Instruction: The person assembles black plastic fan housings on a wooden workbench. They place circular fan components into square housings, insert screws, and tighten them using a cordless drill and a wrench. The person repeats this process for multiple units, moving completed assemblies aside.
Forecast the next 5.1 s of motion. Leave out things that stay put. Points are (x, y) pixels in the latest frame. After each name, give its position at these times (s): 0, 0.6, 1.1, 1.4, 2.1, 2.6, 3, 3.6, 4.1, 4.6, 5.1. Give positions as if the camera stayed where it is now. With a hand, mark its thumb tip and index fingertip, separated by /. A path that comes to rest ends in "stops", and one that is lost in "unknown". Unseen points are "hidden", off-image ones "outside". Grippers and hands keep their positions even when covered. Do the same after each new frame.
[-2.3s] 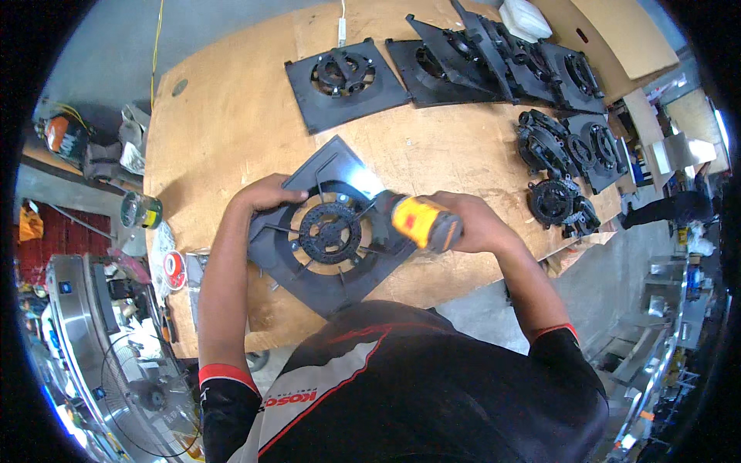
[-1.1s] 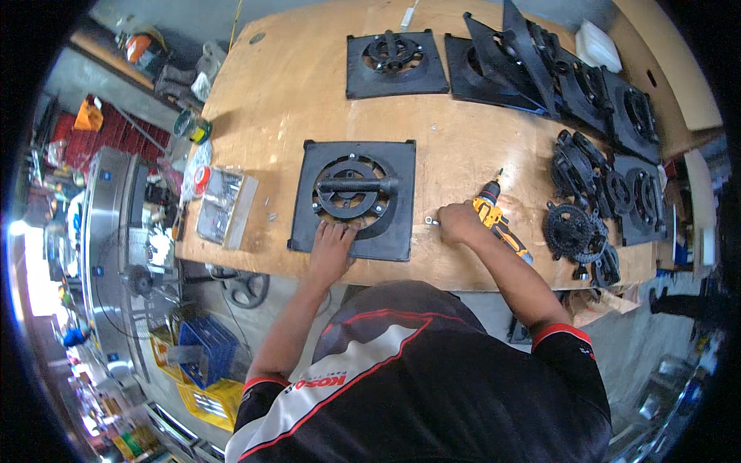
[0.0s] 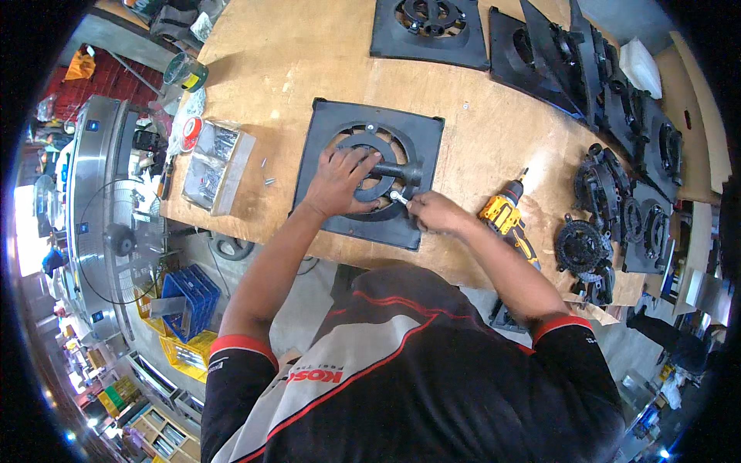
silver wrench: (403, 200) (416, 194) (376, 122) (375, 127) (383, 125) (377, 126) (381, 128) (383, 132) (350, 152) (324, 209) (328, 209)
left hand: (376, 202)/(377, 155) (376, 169)/(368, 157) (370, 148)/(362, 155) (376, 153)/(366, 158) (378, 150)/(367, 158) (375, 152)/(366, 160) (377, 150)/(368, 159) (378, 149)/(369, 156) (352, 159)/(354, 157) (320, 189)/(333, 200) (324, 187)/(334, 201)
right hand: (406, 203)/(412, 218) (413, 193)/(412, 195) (379, 122)/(390, 110) (379, 125)/(387, 112) (385, 120)/(399, 117) (377, 120)/(382, 111) (383, 124)/(401, 126) (388, 131)/(401, 139) (360, 154)/(361, 141) (360, 173)/(364, 154) (360, 174)/(361, 155)

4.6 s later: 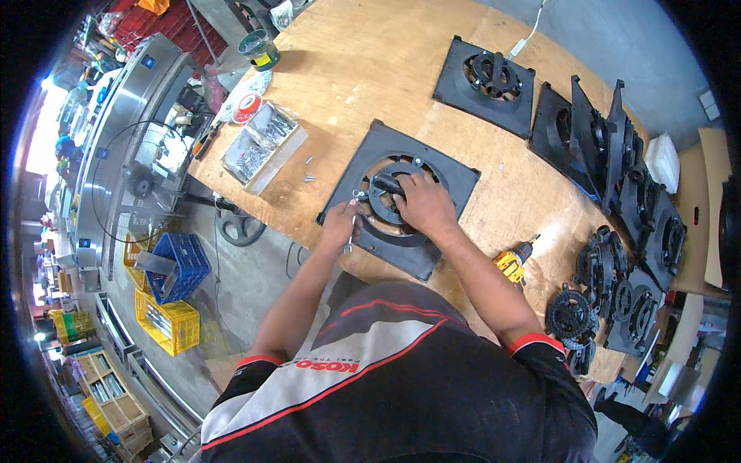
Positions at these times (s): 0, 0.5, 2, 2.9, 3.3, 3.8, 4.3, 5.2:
black square housing with fitted ring: (399, 198) (399, 198) (407, 189) (451, 100) (500, 69) (511, 74) stops
silver wrench: (352, 220) (358, 219) (344, 171) (322, 212) (323, 213) (314, 212) (347, 197) (365, 194)
left hand: (354, 200)/(362, 215) (358, 200)/(363, 217) (336, 168)/(332, 189) (325, 216)/(319, 200) (328, 218)/(323, 203) (315, 211)/(308, 200) (343, 196)/(340, 186) (478, 283)/(487, 274)
right hand: (397, 197)/(405, 182) (396, 198)/(402, 182) (396, 188)/(397, 181) (482, 115)/(494, 107) (516, 71)/(525, 78) (516, 111)/(520, 108) (572, 320)/(590, 322) (481, 373)/(484, 373)

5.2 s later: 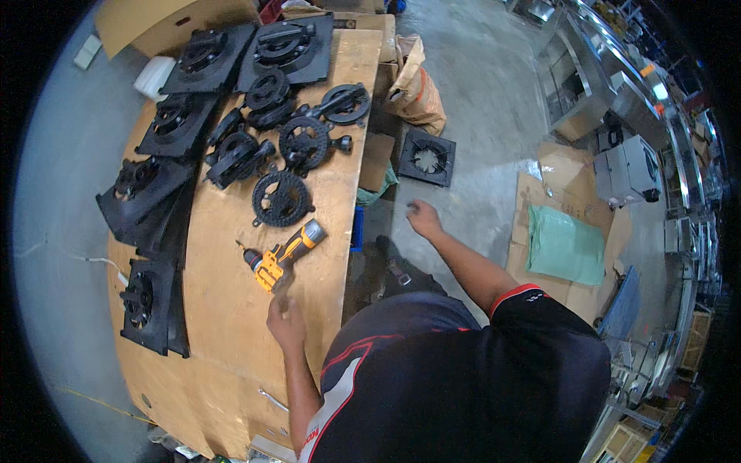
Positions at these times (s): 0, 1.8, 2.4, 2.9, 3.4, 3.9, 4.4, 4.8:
silver wrench: (273, 400) (273, 400) (273, 400) (276, 409) (298, 428) (308, 433) stops
black square housing: (427, 157) (451, 159) (447, 198) (277, 231) (253, 333) (259, 368) (259, 363) (252, 362)
left hand: (294, 300)/(285, 291) (309, 248)/(301, 242) (233, 226)/(228, 226) (273, 383)/(268, 389) (304, 420)/(306, 425) (291, 394)/(287, 401) (288, 371)/(280, 392) (260, 377)/(247, 383)
right hand: (407, 213)/(408, 206) (459, 152)/(465, 151) (463, 168)/(476, 162) (284, 181)/(291, 167) (254, 301)/(255, 308) (316, 353)/(320, 354) (303, 285)/(303, 285) (294, 269)/(293, 269)

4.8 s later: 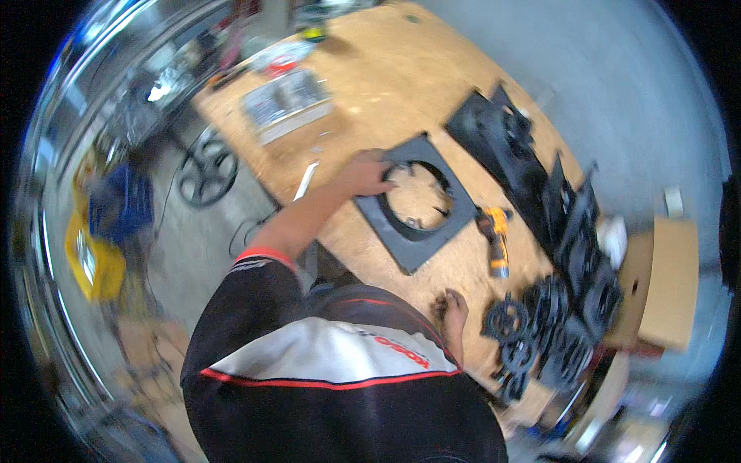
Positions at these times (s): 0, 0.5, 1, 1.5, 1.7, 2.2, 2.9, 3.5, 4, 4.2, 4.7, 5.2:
black circular component with tube: (506, 319) (506, 319) (506, 319) (506, 319) (506, 319) (506, 319) (491, 315) (479, 313) (468, 313) (467, 312) (459, 301) (441, 216)
left hand: (391, 188)/(391, 165) (449, 387)/(470, 364) outside outside outside (407, 230)/(414, 211) (394, 238)/(394, 230) (397, 240)/(395, 231) (394, 238)/(393, 230) (394, 237)/(393, 229) (396, 239)/(395, 231) (370, 184)/(367, 165)
right hand: (448, 294)/(446, 290) (450, 291)/(448, 284) (452, 364)/(455, 358) (415, 385)/(415, 383) (426, 361)/(427, 359) (483, 354)/(495, 353) (483, 331)/(500, 328) (457, 335)/(484, 320) (450, 327)/(472, 315) (448, 327)/(470, 314) (457, 321)/(468, 306) (460, 213)/(448, 208)

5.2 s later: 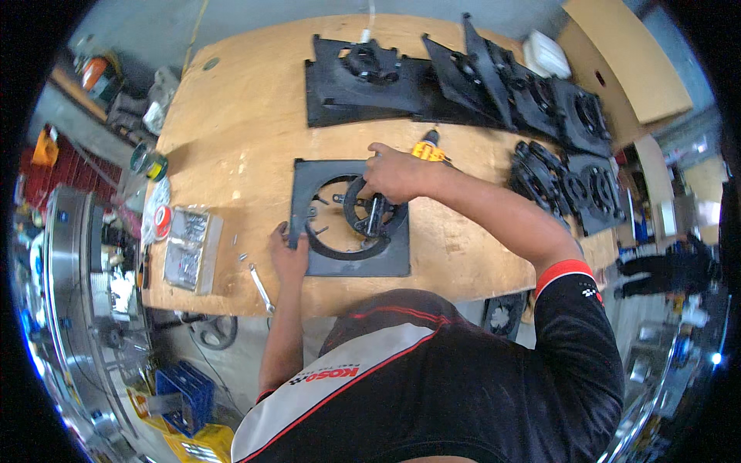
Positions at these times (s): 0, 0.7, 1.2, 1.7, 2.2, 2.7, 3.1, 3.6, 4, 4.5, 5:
black square housing: (350, 216) (350, 216) (350, 216) (350, 216) (348, 219) (278, 213) (314, 195) (362, 198) (371, 221) (372, 229) (369, 230)
black circular component with tube: (374, 210) (349, 202) (352, 221) (347, 217) (344, 215) (286, 216) (330, 215) (356, 193) (362, 226) (363, 227) (369, 228)
left hand: (303, 236)/(286, 224) (315, 225)/(297, 218) (317, 217)/(292, 211) (313, 213)/(288, 209) (312, 220)/(293, 217) (261, 208)/(219, 197) (327, 211)/(287, 187) (390, 214)/(376, 201) (418, 228)/(401, 200) (429, 234)/(406, 210) (294, 250)/(278, 244)
right hand: (386, 192)/(373, 197) (355, 180)/(344, 186) (360, 199)/(348, 207) (352, 196)/(342, 201) (353, 220)/(376, 196) (303, 220)/(306, 192) (339, 224)/(329, 214) (365, 225)/(355, 223) (370, 221)/(360, 223) (389, 208)/(381, 217) (421, 202)/(406, 206)

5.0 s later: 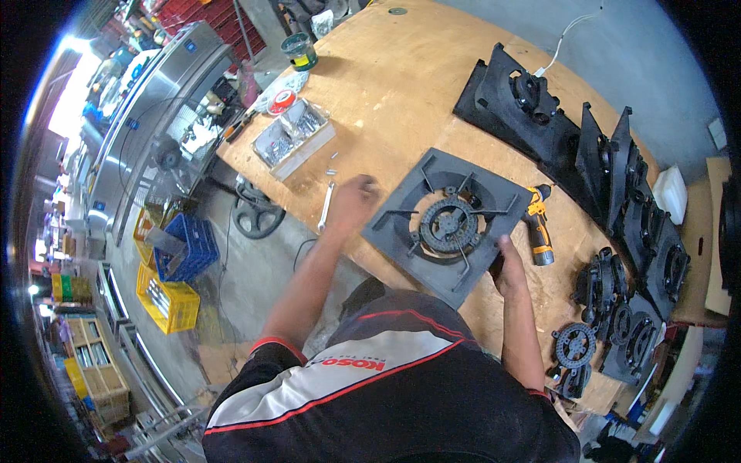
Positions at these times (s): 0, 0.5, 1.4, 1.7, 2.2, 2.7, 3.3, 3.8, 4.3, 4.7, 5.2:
black square housing: (448, 225) (448, 227) (453, 229) (455, 228) (456, 228) (457, 226) (457, 235) (457, 226) (413, 189) (432, 196) (434, 190)
black circular component with tube: (448, 225) (452, 229) (455, 232) (455, 229) (453, 230) (452, 228) (457, 237) (456, 229) (415, 193) (435, 197) (435, 191)
small silver screw: (333, 156) (333, 156) (389, 168) (460, 190) (462, 201) (461, 197) hidden hidden hidden hidden hidden
left hand: (378, 195)/(369, 182) (336, 178)/(335, 172) (387, 174)/(386, 168) (458, 190)/(460, 185) (459, 199)/(456, 195) (457, 197)/(460, 195) (461, 189)/(464, 180) (425, 190)/(441, 203) (377, 160)/(385, 170) (364, 169)/(355, 160) (356, 172)/(356, 167)
right hand: (504, 233)/(489, 230) (486, 249)/(489, 243) (487, 261)/(492, 254) (490, 262)/(494, 254) (486, 264)/(494, 253) (485, 257)/(491, 247) (491, 273)/(495, 263) (489, 269)/(491, 257) (457, 226)/(480, 222) (474, 224)/(491, 215) (483, 213)/(496, 200)

